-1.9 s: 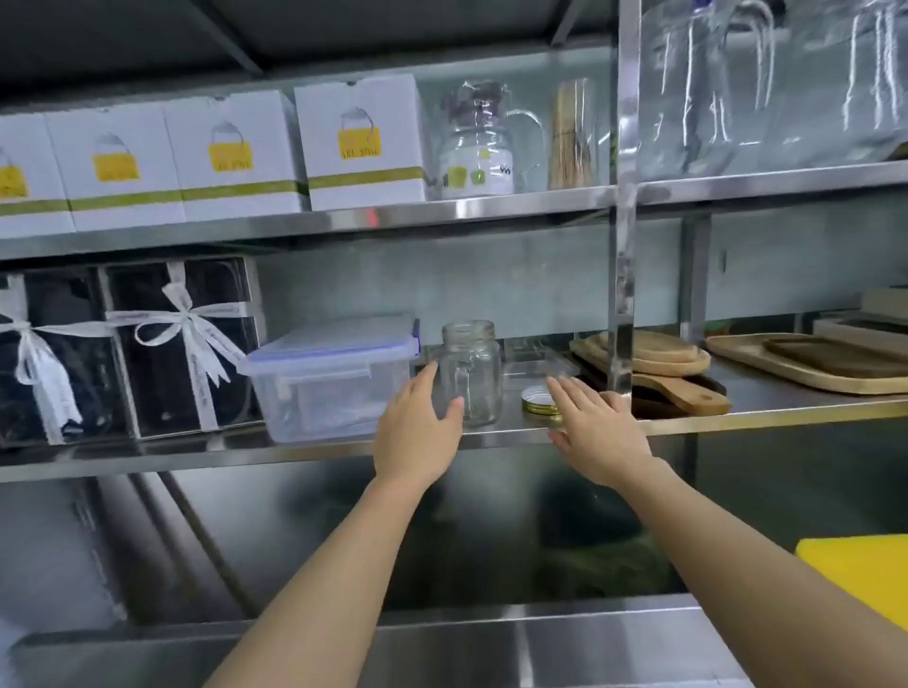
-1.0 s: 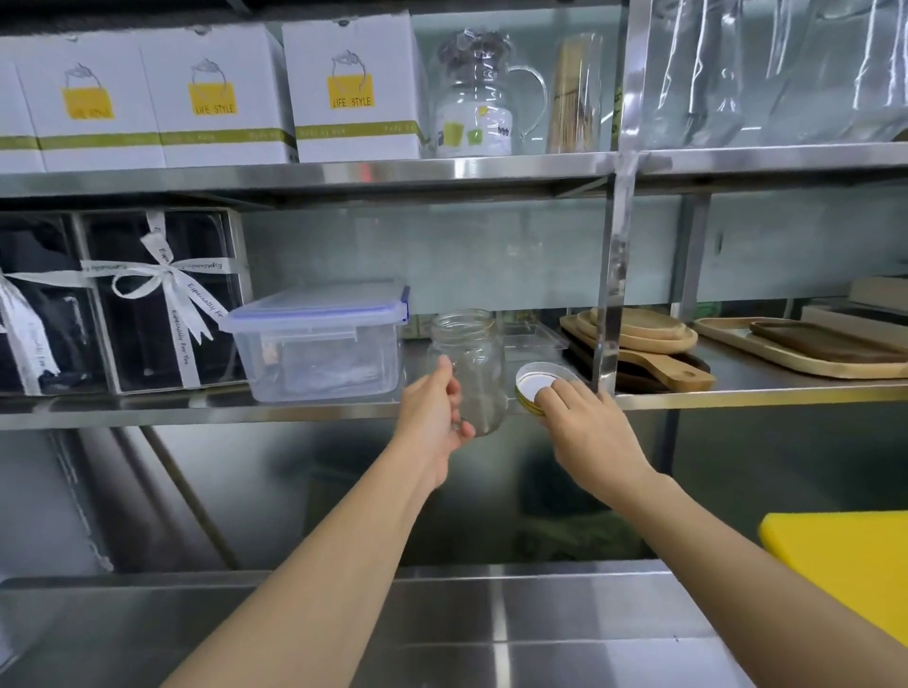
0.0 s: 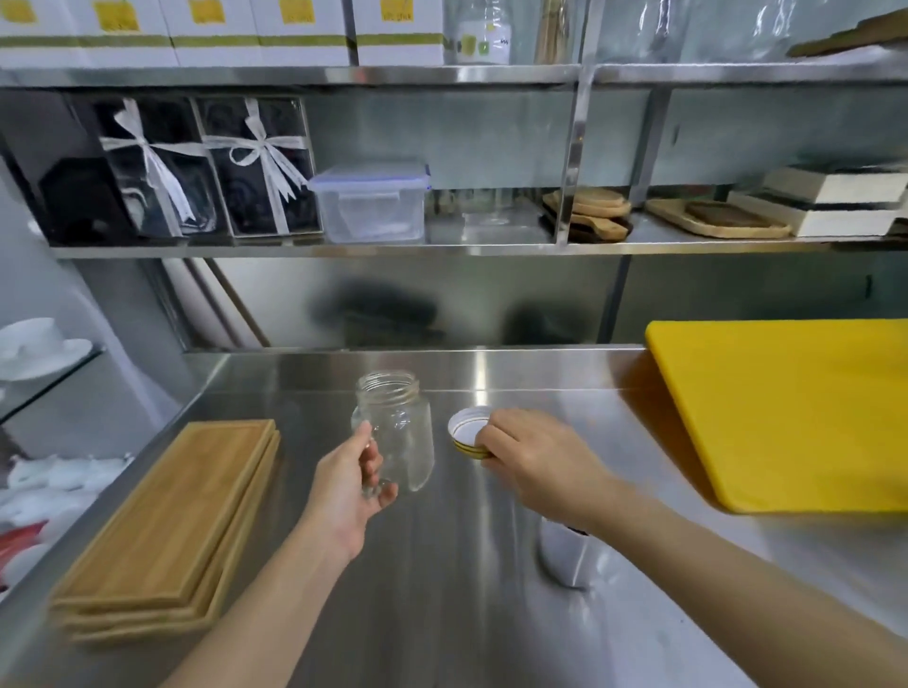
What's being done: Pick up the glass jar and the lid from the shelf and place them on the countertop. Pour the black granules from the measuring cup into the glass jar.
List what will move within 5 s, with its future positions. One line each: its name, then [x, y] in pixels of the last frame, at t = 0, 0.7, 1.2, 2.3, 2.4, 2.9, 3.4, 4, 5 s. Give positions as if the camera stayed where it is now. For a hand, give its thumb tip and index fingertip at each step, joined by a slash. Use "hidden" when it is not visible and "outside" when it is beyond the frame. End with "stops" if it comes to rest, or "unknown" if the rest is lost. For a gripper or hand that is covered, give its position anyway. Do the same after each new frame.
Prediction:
glass jar with handle: [393, 433] [396, 583] [387, 595] [386, 596] [385, 597] stops
gold metal jar lid: [477, 431] [475, 640] [473, 658] stops
translucent plastic measuring cup: [577, 550] [577, 550] [577, 550] [582, 557] [585, 564] [515, 560] [450, 504] [410, 514] [381, 534]
left hand: [374, 421]/[375, 451] [377, 583]/[379, 623] [372, 607]/[377, 667] [371, 611]/[382, 671] [371, 610]/[382, 672] [371, 622]/[379, 674] [376, 611]/[371, 683] stops
right hand: [500, 461]/[490, 445] outside/[468, 677] [498, 657]/[502, 663] [609, 541]/[605, 555] [610, 532]/[604, 538] [550, 497]/[550, 506] [453, 438]/[442, 438] [405, 460]/[401, 459] [371, 488]/[364, 477]

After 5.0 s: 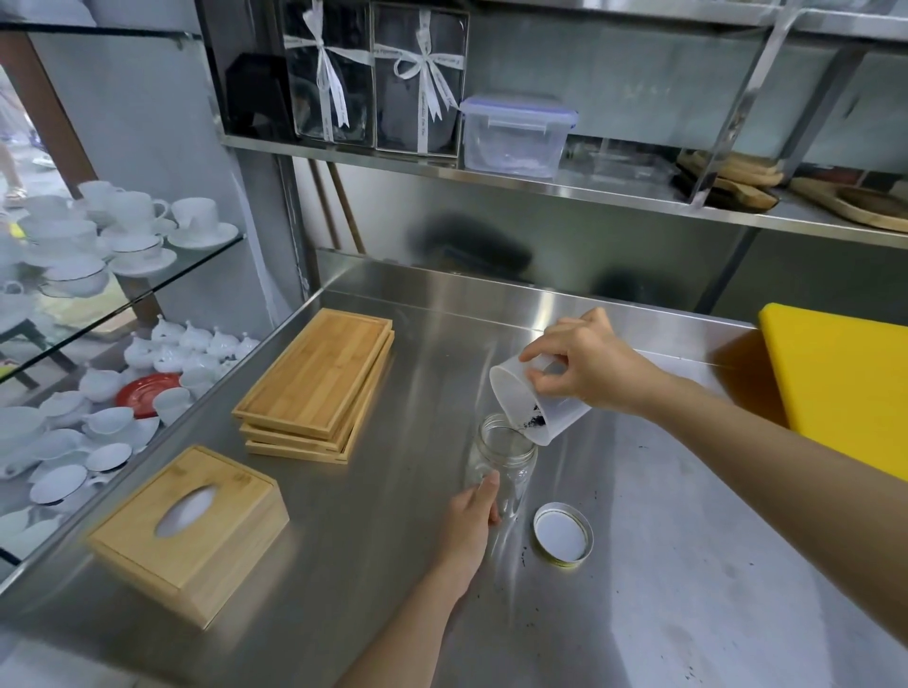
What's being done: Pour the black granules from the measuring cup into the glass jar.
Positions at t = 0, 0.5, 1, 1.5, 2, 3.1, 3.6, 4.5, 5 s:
translucent plastic measuring cup: [543, 394] [541, 392] [535, 393] [533, 394] [531, 392] [529, 392] [530, 391] [524, 389] [522, 387]
right hand: [527, 364]/[520, 356] [526, 360]/[520, 354] [525, 372]/[520, 363] [518, 373]/[517, 363] [517, 376]/[516, 366] [512, 386]/[511, 377] [512, 383]/[510, 375] [505, 384]/[507, 379] [501, 390]/[504, 385]

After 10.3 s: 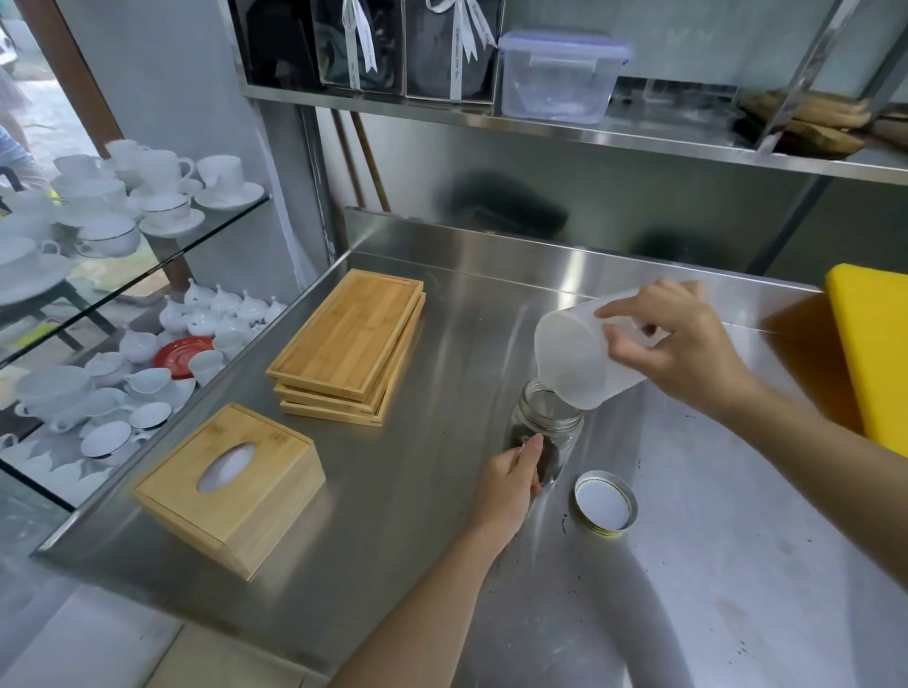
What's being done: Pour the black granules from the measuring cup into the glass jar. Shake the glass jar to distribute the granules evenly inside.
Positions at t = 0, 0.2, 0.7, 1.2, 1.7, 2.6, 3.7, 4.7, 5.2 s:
glass jar with handle: [545, 431] [547, 427] [546, 430] [546, 430] [546, 433] [590, 404] [585, 450] [586, 484] [573, 536]
translucent plastic measuring cup: [596, 352] [650, 373] [666, 442] [708, 438] stops
left hand: [538, 436]/[532, 483] [540, 436]/[534, 485] [539, 438]/[533, 483] [535, 436]/[534, 476] [537, 416]/[528, 412] [465, 325]/[488, 327] [542, 399]/[610, 422] [540, 420]/[604, 442] [540, 468]/[587, 494]
right hand: [603, 325]/[597, 321] [686, 332]/[669, 333] [723, 453]/[717, 450] [680, 396]/[681, 384] [545, 483]/[571, 419] [573, 449]/[588, 381] [614, 494]/[578, 397] [604, 423]/[575, 436] [587, 482]/[563, 497]

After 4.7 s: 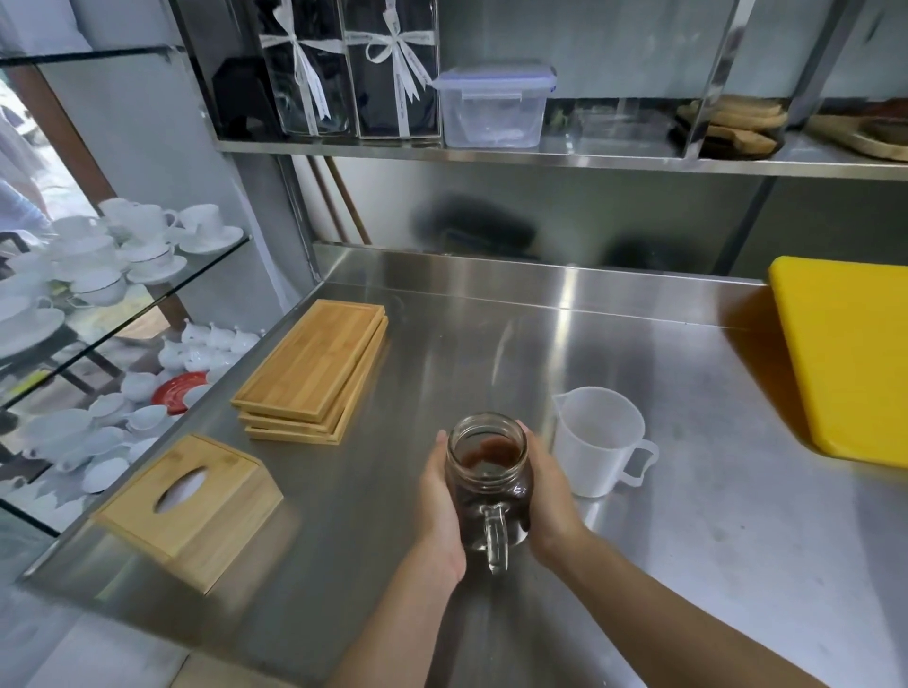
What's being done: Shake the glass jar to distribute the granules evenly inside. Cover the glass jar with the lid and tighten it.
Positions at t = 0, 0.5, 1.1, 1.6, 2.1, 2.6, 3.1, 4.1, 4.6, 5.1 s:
glass jar with handle: [491, 482] [491, 533] [488, 531] [489, 531] [487, 532] [489, 536] [488, 542] stops
gold metal jar lid: [542, 506] [542, 506] [542, 506] [542, 505] [527, 431] [493, 461] [488, 495] stops
left hand: [451, 427]/[508, 443] [462, 472]/[508, 493] [463, 475]/[495, 498] [461, 484]/[493, 498] [459, 480]/[495, 499] [458, 484]/[494, 496] [457, 482]/[491, 502] [521, 580]/[466, 472] [516, 581]/[474, 482] [516, 580]/[472, 479]
right hand: [508, 425]/[477, 439] [506, 482]/[480, 497] [541, 493]/[529, 451] [528, 535]/[513, 455] [504, 447]/[508, 398] [483, 495]/[518, 465] [486, 530]/[482, 471] [483, 541]/[449, 465] [458, 541]/[483, 461] [491, 537]/[452, 461]

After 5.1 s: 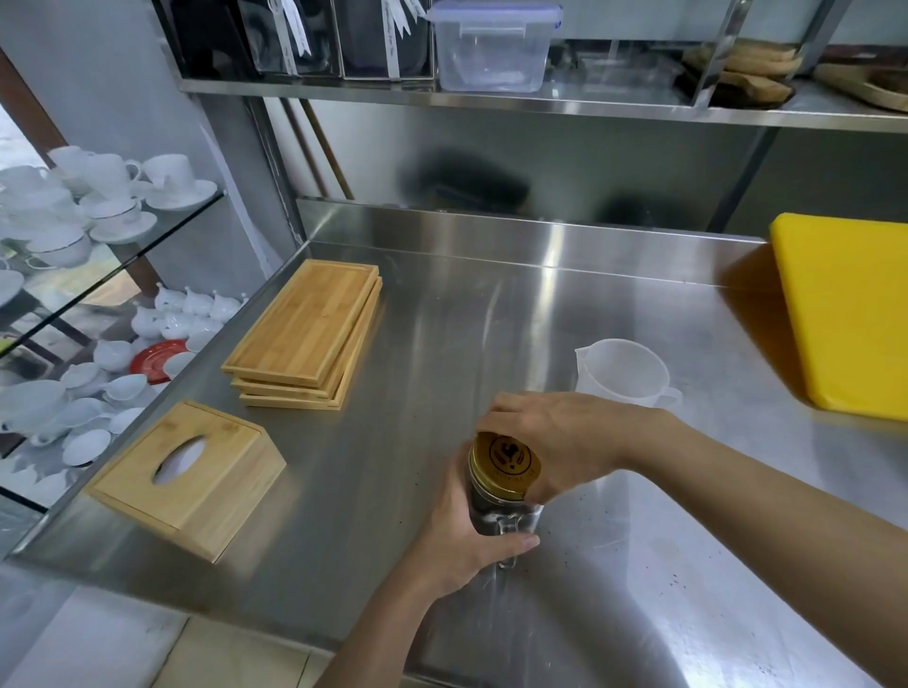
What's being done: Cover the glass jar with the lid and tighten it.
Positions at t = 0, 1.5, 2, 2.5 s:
left hand: [538, 537]/[489, 440] [534, 539]/[491, 445] [534, 539]/[491, 443] [521, 547]/[499, 438]
right hand: [513, 497]/[469, 423] [496, 493]/[465, 436] [512, 499]/[454, 437] [499, 511]/[466, 448]

